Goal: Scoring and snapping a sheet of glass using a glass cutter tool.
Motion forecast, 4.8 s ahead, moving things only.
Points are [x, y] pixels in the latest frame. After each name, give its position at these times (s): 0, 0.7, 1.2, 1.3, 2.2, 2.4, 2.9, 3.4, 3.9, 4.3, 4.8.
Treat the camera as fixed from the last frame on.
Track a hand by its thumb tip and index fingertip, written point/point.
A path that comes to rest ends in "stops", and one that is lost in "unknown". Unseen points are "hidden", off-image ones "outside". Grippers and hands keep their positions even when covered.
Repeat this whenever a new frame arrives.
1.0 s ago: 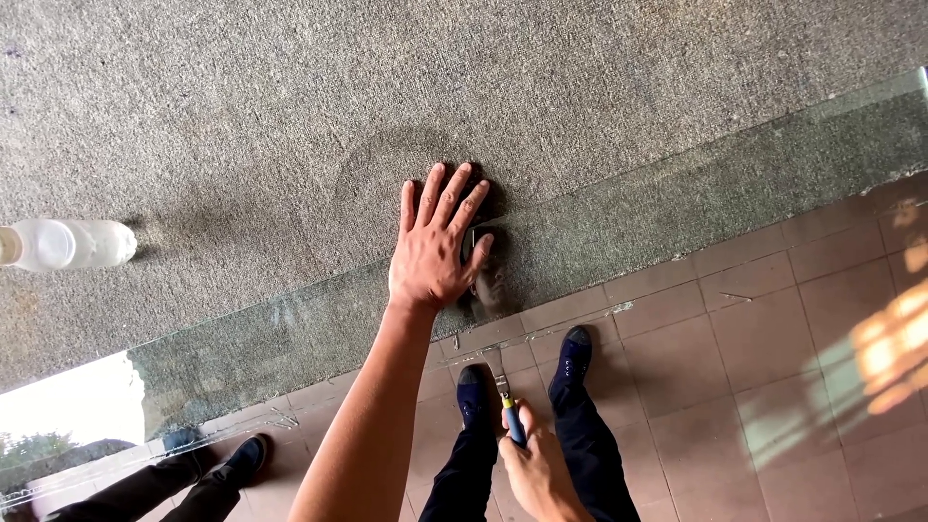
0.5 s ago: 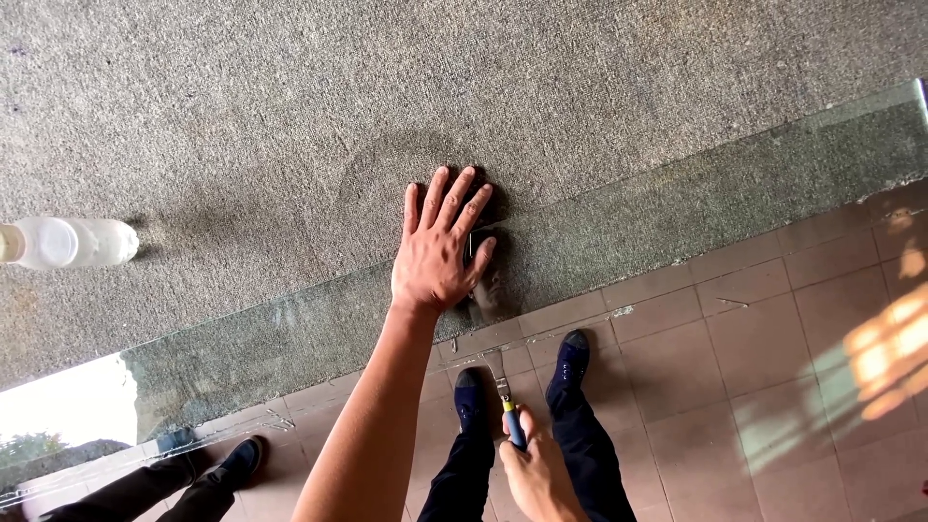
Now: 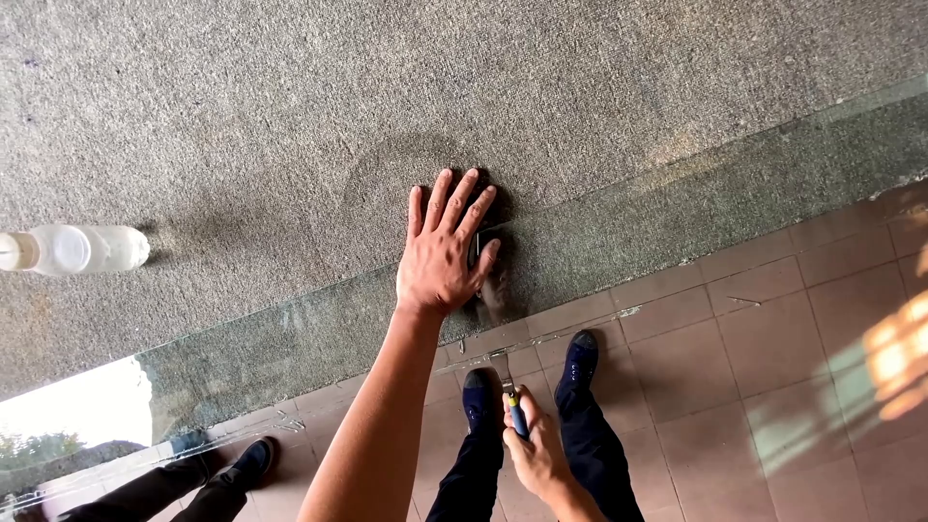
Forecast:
blue and yellow handled glass pliers: [513, 402] [510, 397] [532, 391] [548, 384] [537, 360] [533, 391] [611, 383] [545, 382] [541, 377] [556, 391] [526, 391]
right hand: [510, 425]/[505, 412] [507, 420]/[499, 394] [525, 427]/[511, 386] [540, 421]/[527, 381] [537, 370]/[527, 348] [539, 400]/[523, 371] [610, 413]/[596, 384] [554, 423]/[530, 389] [539, 382]/[536, 382] [549, 421]/[533, 395] [523, 389]/[505, 397]

